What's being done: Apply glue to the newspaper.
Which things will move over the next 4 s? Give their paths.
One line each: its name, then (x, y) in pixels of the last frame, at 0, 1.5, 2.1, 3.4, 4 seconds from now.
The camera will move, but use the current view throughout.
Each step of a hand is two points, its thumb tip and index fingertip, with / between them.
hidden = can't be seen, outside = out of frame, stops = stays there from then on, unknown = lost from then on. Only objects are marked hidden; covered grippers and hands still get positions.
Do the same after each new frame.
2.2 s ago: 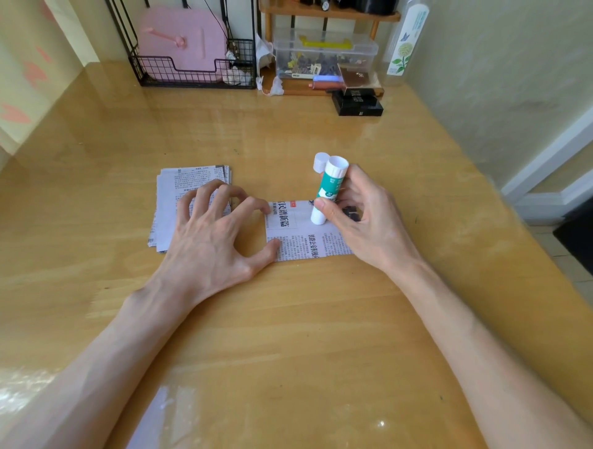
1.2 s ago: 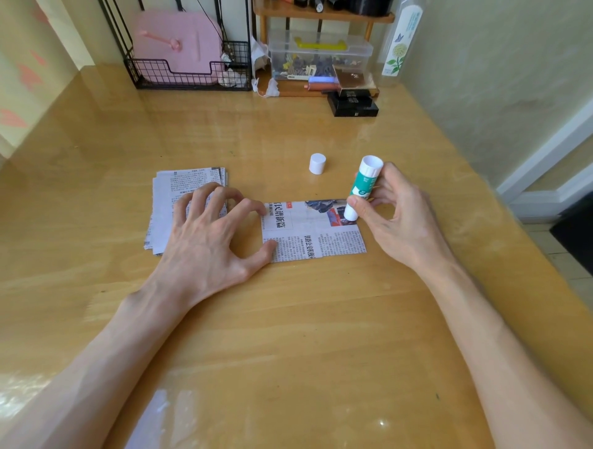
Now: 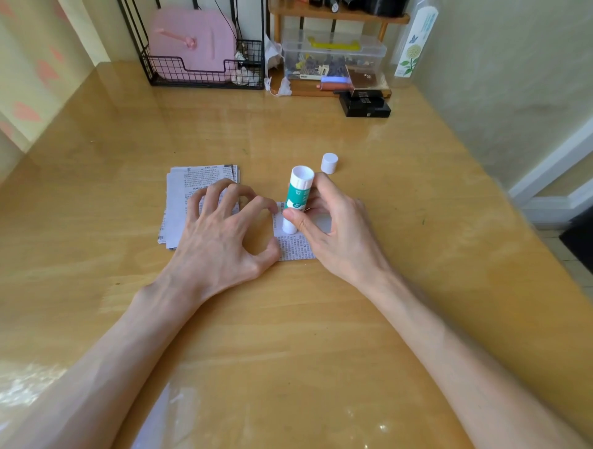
green and white glue stick: (296, 198) (371, 194) (388, 194) (298, 205) (310, 203)
right hand: (286, 207)/(302, 199) (359, 204)/(372, 197) (376, 201)/(392, 197) (288, 213)/(308, 211) (299, 212)/(316, 203)

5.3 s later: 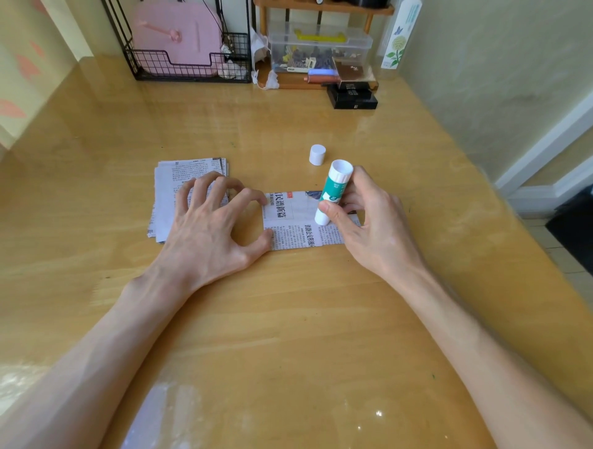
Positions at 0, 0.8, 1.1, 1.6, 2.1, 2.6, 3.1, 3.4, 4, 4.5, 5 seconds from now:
green and white glue stick: (333, 191) (362, 189) (367, 190) (379, 186) (353, 182) (284, 201) (288, 201) (298, 200) (323, 201) (346, 199) (373, 193)
right hand: (323, 200)/(337, 192) (350, 198)/(365, 189) (356, 199)/(370, 190) (369, 197)/(382, 186) (334, 187)/(353, 179) (278, 209)/(289, 205) (279, 209)/(297, 207) (290, 208)/(306, 206) (316, 211)/(331, 207) (338, 207)/(350, 202) (363, 204)/(376, 198)

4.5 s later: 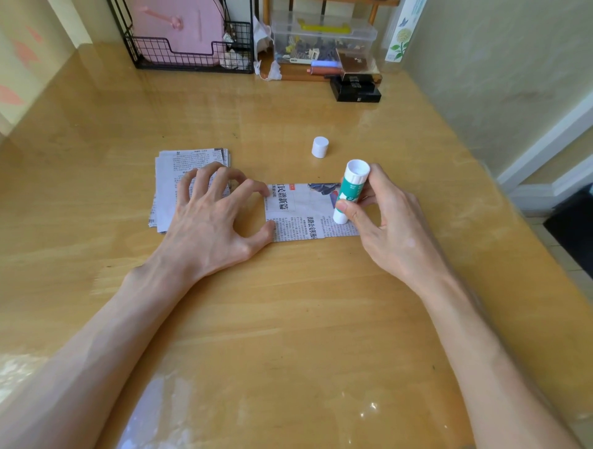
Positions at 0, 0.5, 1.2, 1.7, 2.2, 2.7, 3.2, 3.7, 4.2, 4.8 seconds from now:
green and white glue stick: (349, 191) (376, 186) (310, 188) (291, 195) (293, 198) (317, 197) (336, 197) (356, 195) (368, 193) (335, 184)
right hand: (341, 200)/(353, 194) (366, 197)/(379, 191) (307, 195)/(308, 175) (276, 206)/(293, 192) (286, 210)/(298, 203) (310, 207)/(322, 201) (329, 207)/(339, 199) (348, 205)/(358, 198) (360, 202)/(373, 197) (326, 193)/(335, 181)

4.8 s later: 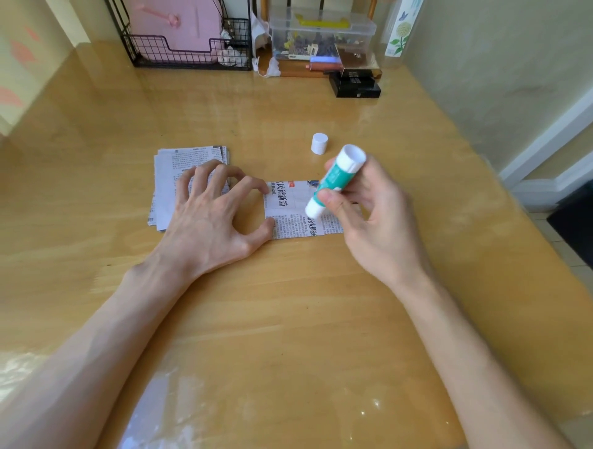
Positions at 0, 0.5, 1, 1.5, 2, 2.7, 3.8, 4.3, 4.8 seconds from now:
green and white glue stick: (334, 181) (290, 198) (290, 199) (324, 195) (334, 177) (308, 202) (353, 197) (368, 196) (393, 190)
right hand: (325, 190)/(334, 177) (281, 208)/(295, 202) (284, 209)/(303, 205) (313, 205)/(329, 200) (325, 182)/(335, 172) (299, 211)/(313, 205) (344, 205)/(356, 199) (358, 204)/(373, 200) (382, 196)/(394, 189)

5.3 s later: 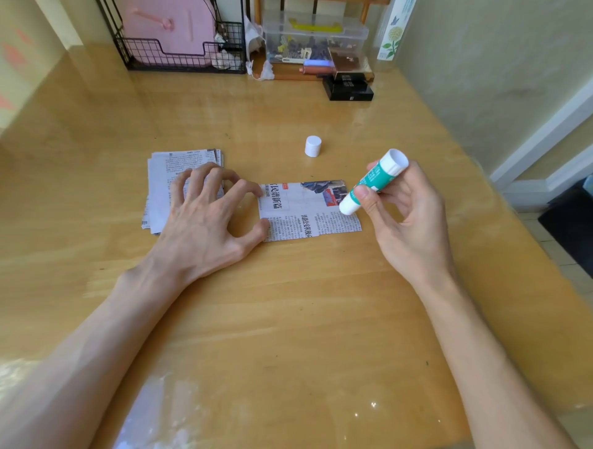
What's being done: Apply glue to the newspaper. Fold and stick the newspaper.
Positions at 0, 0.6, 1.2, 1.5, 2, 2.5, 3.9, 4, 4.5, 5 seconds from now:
green and white glue stick: (373, 181) (335, 183) (290, 174) (290, 138) (279, 132) stops
newspaper piece with black text: (183, 189) (183, 189) (183, 189) (183, 189) (183, 189) (183, 189) (174, 190) (173, 198) (195, 177) (180, 203)
left hand: (265, 222)/(258, 195) (288, 213)/(274, 179) (285, 185)/(283, 175) (290, 143)/(289, 138) (281, 133)/(277, 125) (286, 155)/(269, 119) (140, 134)/(158, 150) (140, 135)/(158, 150) (139, 134)/(184, 157) (143, 139)/(181, 158)
right hand: (359, 186)/(371, 173) (335, 187)/(338, 176) (305, 186)/(289, 180) (293, 170)/(295, 149) (302, 164)/(307, 142) (308, 156)/(313, 138) (204, 211)/(214, 219) (195, 224)/(209, 223) (240, 173)/(241, 174) (206, 231)/(221, 223)

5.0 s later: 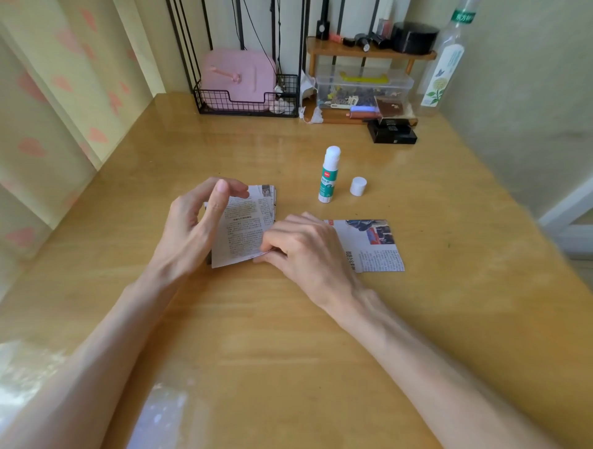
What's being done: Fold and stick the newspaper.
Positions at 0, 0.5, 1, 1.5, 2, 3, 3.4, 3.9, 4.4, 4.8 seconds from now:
newspaper piece with black text: (238, 232) (238, 222) (333, 194) (353, 221) (357, 232) (353, 238) stops
left hand: (221, 180)/(246, 196) (212, 175)/(240, 188) (284, 201)/(277, 176) (310, 222)/(315, 215) (298, 227)/(299, 209) (302, 245)/(301, 223) (311, 248)/(310, 232) (316, 252)/(313, 234) (312, 248)/(311, 230) (287, 232)/(290, 220)
right hand: (259, 260)/(274, 254) (272, 237)/(269, 241) (375, 208)/(379, 206) (399, 224)/(399, 228) (402, 230)/(402, 235) (398, 228)/(395, 229) (395, 229)/(395, 232) (393, 230)/(395, 232) (396, 234)/(396, 240) (396, 231)/(396, 232)

